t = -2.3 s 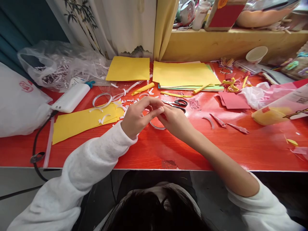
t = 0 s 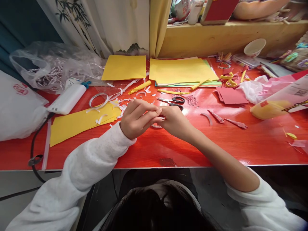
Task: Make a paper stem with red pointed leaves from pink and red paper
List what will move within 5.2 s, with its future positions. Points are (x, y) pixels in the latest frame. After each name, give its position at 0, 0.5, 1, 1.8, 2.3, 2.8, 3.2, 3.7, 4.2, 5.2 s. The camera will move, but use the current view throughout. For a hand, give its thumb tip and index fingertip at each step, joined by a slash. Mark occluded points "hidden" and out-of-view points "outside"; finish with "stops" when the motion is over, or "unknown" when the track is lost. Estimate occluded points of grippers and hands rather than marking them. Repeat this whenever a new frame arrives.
small pink paper piece: hidden hidden hidden (153, 105) (152, 106) (152, 109) (153, 108) (153, 111) stops
left hand: (162, 119)/(162, 114) (157, 114)/(158, 111) (156, 117)/(159, 116) (151, 109)/(152, 106) (151, 109)/(153, 105) (152, 110)/(151, 106) (151, 107)/(149, 104) (152, 107)/(148, 106) (152, 106)/(150, 107) (155, 106)/(153, 109)
right hand: (154, 119)/(156, 125) (152, 117)/(153, 124) (152, 119)/(156, 124) (158, 107)/(156, 108) (156, 106)/(156, 110) (157, 104)/(159, 110) (157, 104)/(161, 111) (158, 106)/(157, 108) (158, 106)/(155, 108) (156, 106)/(155, 112)

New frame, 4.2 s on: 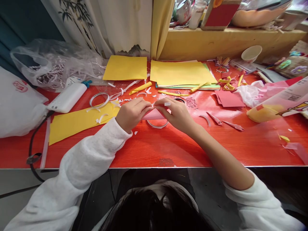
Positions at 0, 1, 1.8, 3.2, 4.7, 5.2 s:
left hand: (153, 107)/(151, 108) (156, 107)/(153, 109) (154, 108)/(152, 110) (153, 109)/(150, 114) stops

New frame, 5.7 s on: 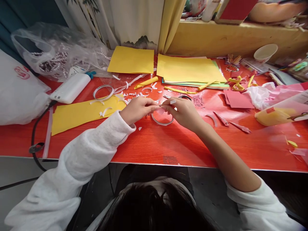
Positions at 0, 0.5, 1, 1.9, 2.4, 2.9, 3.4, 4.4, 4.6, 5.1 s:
small pink paper piece: (160, 108) (160, 108) (161, 102) (162, 85) (163, 85) (163, 86) (157, 89) (154, 97) (154, 97) (157, 96)
left hand: (160, 108)/(158, 112) (161, 107)/(158, 108) (168, 107)/(165, 110) (159, 92)/(162, 94) (159, 92)/(162, 93) (163, 97)/(161, 91) (166, 99)/(162, 101) (157, 96)/(158, 95) (158, 97)/(157, 94) (163, 100)/(155, 88)
right hand: (165, 105)/(163, 110) (165, 106)/(162, 109) (163, 112)/(163, 120) (174, 93)/(167, 97) (174, 93)/(167, 97) (173, 93)/(165, 98) (169, 97)/(163, 102) (164, 102)/(162, 106) (164, 102)/(162, 107) (164, 98)/(162, 107)

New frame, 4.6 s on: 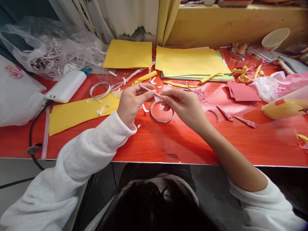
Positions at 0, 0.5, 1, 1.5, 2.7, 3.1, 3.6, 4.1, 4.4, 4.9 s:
small pink paper piece: (152, 92) (155, 91) (156, 84) (155, 85) (155, 87) (155, 87) (156, 84) (154, 86) (154, 86) (154, 89)
left hand: (156, 92)/(155, 89) (161, 95)/(152, 82) (162, 104)/(158, 99) (164, 100)/(161, 98) (162, 97)/(161, 97) (159, 96)/(157, 94) (160, 97)/(160, 96) (161, 98)/(160, 98) (161, 98)/(159, 100) (160, 98)/(158, 100)
right hand: (163, 97)/(161, 103) (162, 93)/(161, 102) (167, 90)/(159, 99) (165, 92)/(160, 98) (164, 93)/(162, 100) (166, 93)/(163, 101) (165, 93)/(162, 98) (163, 95)/(161, 101) stops

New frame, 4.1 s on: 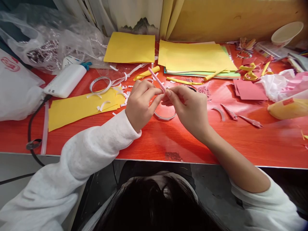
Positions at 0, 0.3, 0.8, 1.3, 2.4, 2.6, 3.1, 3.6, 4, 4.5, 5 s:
small pink paper piece: (158, 81) (158, 82) (157, 84) (157, 85) (157, 86) (157, 87) (157, 85) (158, 85) (157, 88) (154, 86) (152, 89)
left hand: (165, 95)/(163, 94) (165, 94)/(162, 97) (164, 95)/(161, 96) (166, 96)/(161, 97) (163, 96)/(160, 99) (164, 97)/(160, 100) (161, 94)/(159, 99) (161, 93)/(161, 94) (168, 94)/(166, 97) (167, 90)/(161, 95) (167, 89)/(161, 96)
right hand: (167, 91)/(165, 97) (167, 92)/(164, 98) (166, 94)/(164, 101) (166, 93)/(163, 102) (165, 94)/(164, 103) (166, 94)/(164, 103) (164, 94)/(163, 102) (167, 90)/(166, 100) (165, 93)/(167, 102) (164, 96)/(161, 97) (164, 98)/(159, 90)

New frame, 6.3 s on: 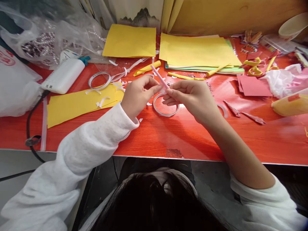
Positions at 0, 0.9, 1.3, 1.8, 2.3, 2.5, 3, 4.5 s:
small pink paper piece: (161, 78) (160, 76) (160, 76) (158, 78) (160, 74) (162, 73) (162, 74) (160, 94)
left hand: (165, 86)/(160, 89) (162, 89)/(162, 92) (161, 88)/(162, 92) (160, 90)/(158, 96) (160, 89)/(160, 93) (160, 88)/(162, 92) (162, 88)/(162, 93) (166, 83)/(156, 97)
right hand: (166, 89)/(165, 94) (166, 90)/(165, 93) (167, 90)/(166, 92) (166, 92)/(164, 95) (167, 89)/(164, 91) (168, 87)/(165, 90) (167, 86)/(165, 89) (164, 96)/(165, 102)

